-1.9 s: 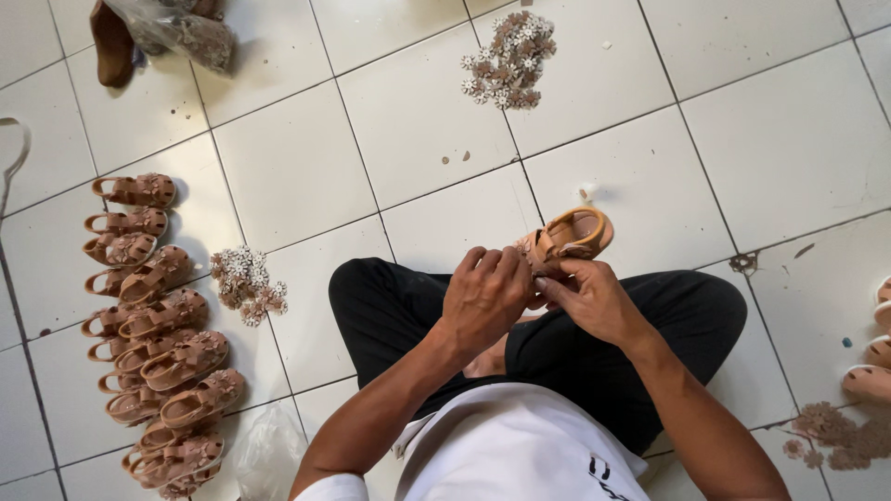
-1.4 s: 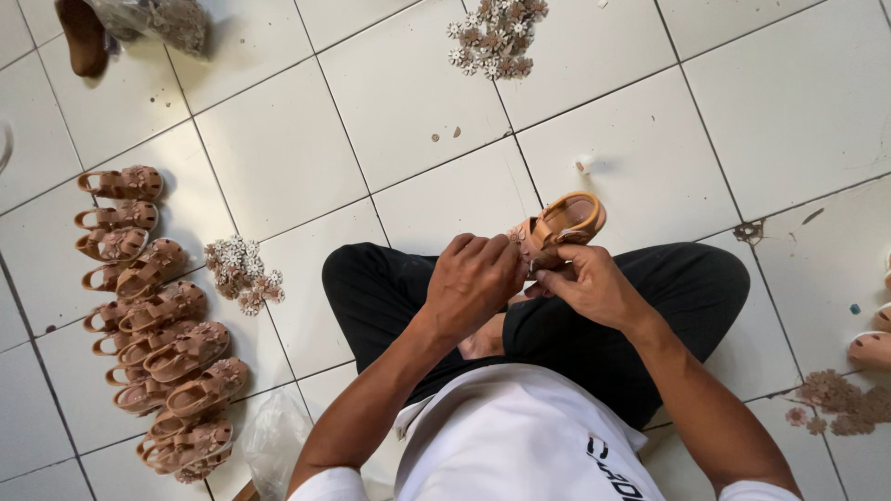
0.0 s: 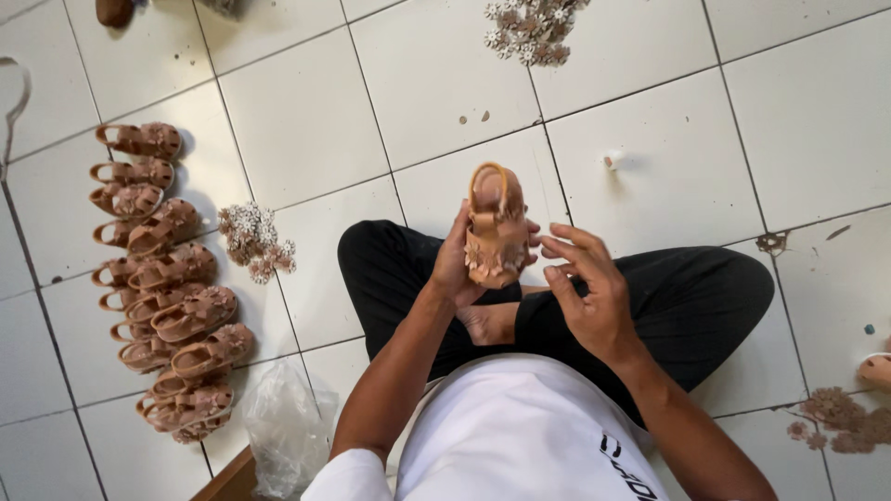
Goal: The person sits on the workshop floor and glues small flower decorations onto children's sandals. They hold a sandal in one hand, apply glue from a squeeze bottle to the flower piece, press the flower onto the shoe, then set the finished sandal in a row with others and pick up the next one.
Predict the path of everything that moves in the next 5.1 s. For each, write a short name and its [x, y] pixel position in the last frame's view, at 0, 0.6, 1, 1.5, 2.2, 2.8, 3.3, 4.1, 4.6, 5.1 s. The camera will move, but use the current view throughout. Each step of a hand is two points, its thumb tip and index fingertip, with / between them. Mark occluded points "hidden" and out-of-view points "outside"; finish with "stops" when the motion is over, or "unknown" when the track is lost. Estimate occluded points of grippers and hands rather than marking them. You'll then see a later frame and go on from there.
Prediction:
tan sandal with flower decorations: [496, 227] [484, 222] [507, 226] [450, 229] [394, 260] [304, 227] [185, 168] [167, 161] stops
left hand: [464, 202]/[524, 208] [443, 201]/[512, 201] [482, 210]/[512, 207] [417, 214]/[472, 191] [394, 246]/[419, 237] [297, 219]/[312, 217] [196, 165]/[172, 184] [358, 200]/[355, 190] [484, 232]/[486, 202] [468, 220]/[467, 194]
right hand: [547, 269]/[545, 238] [569, 268]/[564, 245] [527, 243]/[531, 208] [512, 252]/[518, 210] [506, 284]/[499, 259] [384, 308]/[368, 288] [395, 288]/[384, 276] [383, 293]/[373, 284] [535, 280]/[542, 282] [510, 265]/[514, 261]

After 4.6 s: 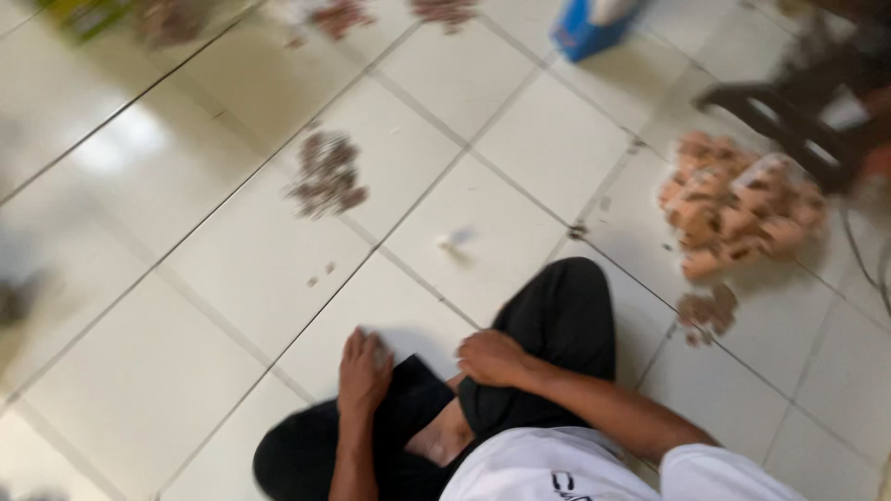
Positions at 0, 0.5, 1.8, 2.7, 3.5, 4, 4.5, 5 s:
plain tan sandal with white sole: [699, 209] [699, 209] [709, 191] [623, 261] [528, 293] [516, 335] [506, 405] [434, 345]
left hand: [390, 356]/[375, 330] [370, 355]/[354, 334] [576, 309]/[563, 288] [563, 241]/[554, 243] [487, 263]/[489, 253] [471, 320]/[452, 277] [471, 397]/[470, 370] [381, 332]/[416, 312]
right hand: [457, 366]/[463, 363] [429, 369]/[430, 362] [655, 231]/[665, 226] [587, 276]/[600, 247] [524, 282]/[519, 283] [500, 344]/[496, 320] [501, 403]/[495, 390] [454, 356]/[455, 337]

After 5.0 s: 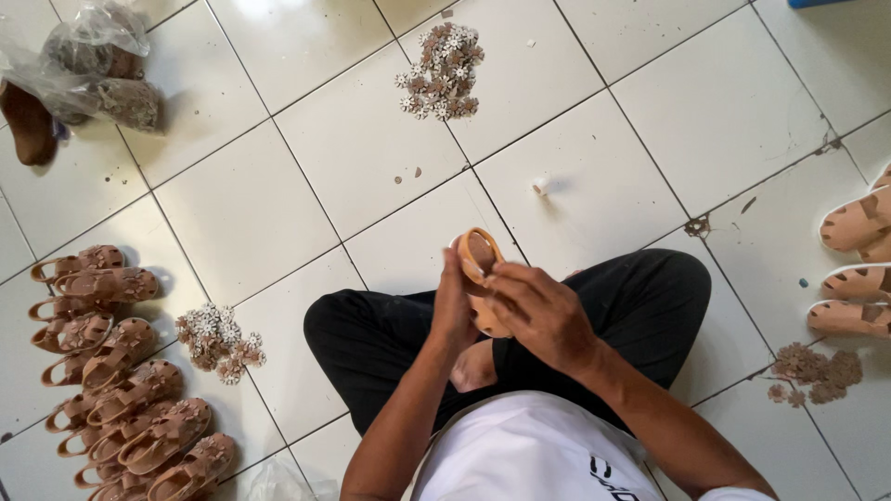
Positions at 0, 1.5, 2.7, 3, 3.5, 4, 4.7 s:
plain tan sandal with white sole: [484, 284] [478, 287] [456, 231] [466, 229] [469, 232] stops
small white glue squeeze bottle: [540, 186] [537, 248] [564, 285] [577, 288] [564, 292] [564, 292] [571, 294]
left hand: [442, 251]/[483, 245] [445, 251]/[498, 258] [415, 220]/[471, 210] [428, 224]/[480, 211] [425, 227]/[467, 212] stops
right hand: [501, 301]/[509, 285] [515, 261]/[509, 254] [569, 293]/[560, 271] [579, 289]/[586, 270] [563, 294]/[570, 277] stops

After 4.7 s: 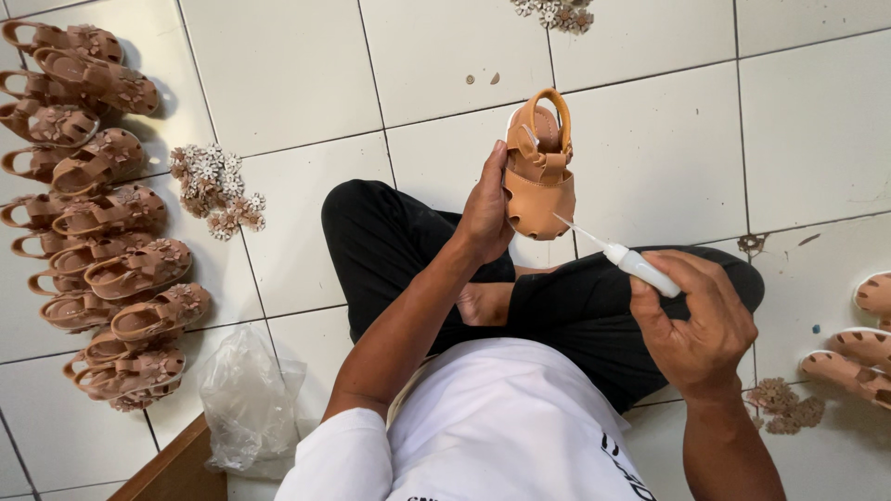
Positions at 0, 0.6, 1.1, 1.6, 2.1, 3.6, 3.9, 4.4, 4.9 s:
plain tan sandal with white sole: [539, 168] [540, 169] [536, 170] [536, 171] [500, 172] [646, 218] [693, 289] [704, 307] [712, 290]
small white glue squeeze bottle: [642, 270] [640, 269] [637, 270] [633, 270] [662, 201] hidden [633, 150] stops
small brown flower decoration: hidden hidden hidden hidden hidden [751, 421] [751, 421] [742, 419] [828, 411]
left hand: [499, 146]/[539, 147] [501, 147]/[539, 148] [496, 148]/[536, 152] [497, 148]/[538, 148] [462, 149]/[514, 151] [652, 180]/[677, 213] [709, 249]/[718, 276] [720, 269]/[722, 306] [726, 250]/[739, 286]
right hand: [635, 269]/[654, 256] [632, 268]/[652, 255] [630, 270]/[649, 257] [628, 269]/[646, 256] [657, 209]/[672, 192] [676, 382]/[683, 383] [731, 417]/[739, 424] [747, 431]/[744, 423] [811, 414]/[806, 402]

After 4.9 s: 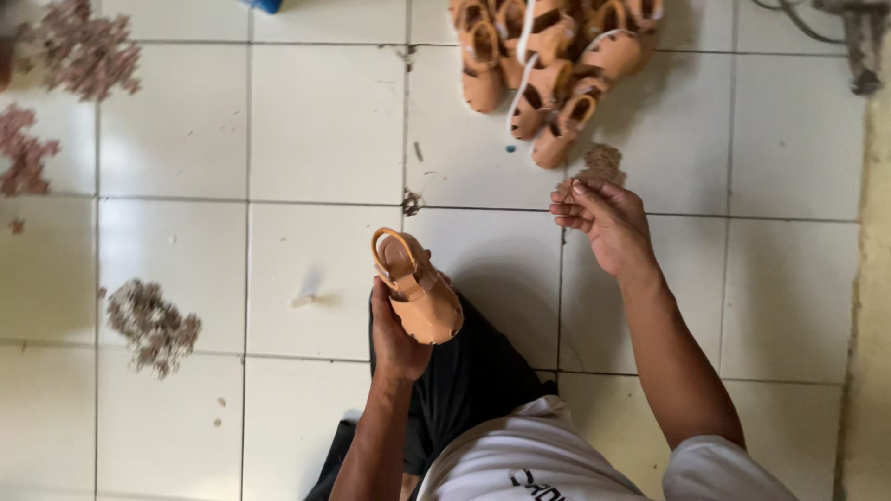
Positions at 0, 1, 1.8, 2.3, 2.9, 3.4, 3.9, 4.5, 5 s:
plain tan sandal with white sole: [418, 288] [358, 324] [355, 329] [357, 331] [368, 347] [391, 366] [380, 363] [387, 358] [355, 353]
small brown flower decoration: [568, 192] [391, 352] [359, 383] [372, 369] [366, 406] [379, 430] [375, 421] [388, 410] [375, 382]
left hand: [377, 279]/[422, 258] [315, 338]/[352, 302] [313, 355]/[348, 314] [315, 362]/[362, 326] [331, 342]/[376, 321] [349, 349]/[401, 337] [332, 347]/[387, 339] [336, 348]/[391, 332] [314, 364]/[354, 335]
right hand: [582, 189]/[571, 188] [415, 335]/[407, 326] [384, 367]/[390, 361] [388, 356]/[399, 352] [390, 378]/[379, 361] [397, 421]/[406, 417] [406, 411]/[399, 404] [415, 404]/[409, 395] [378, 395]/[361, 361]

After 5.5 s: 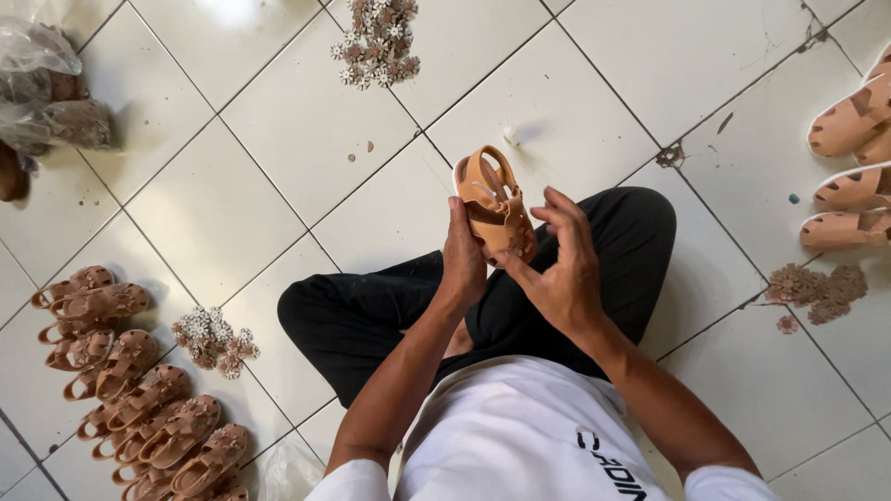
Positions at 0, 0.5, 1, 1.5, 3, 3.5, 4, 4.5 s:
plain tan sandal with white sole: [494, 207] [485, 206] [489, 209] [489, 210] [420, 212] [432, 219] [437, 223] [441, 223]
small white glue squeeze bottle: [511, 136] [511, 136] [511, 136] [511, 136] [516, 137] [536, 259] [533, 272] [537, 271]
small brown flower decoration: [514, 244] [508, 237] [512, 239] [508, 244] [443, 267] [455, 272] [460, 277] [463, 275]
left hand: [451, 201]/[490, 199] [442, 200]/[484, 198] [446, 200]/[488, 199] [448, 201]/[488, 200] [441, 276]/[429, 196] [451, 280]/[437, 208] [455, 287]/[440, 215] [459, 286]/[444, 214]
right hand: [503, 253]/[537, 211] [516, 244]/[521, 229] [514, 247]/[523, 230] [508, 251]/[518, 236] [509, 141]/[526, 136] [567, 262]/[568, 237] [560, 278]/[565, 250] [563, 279]/[569, 248]

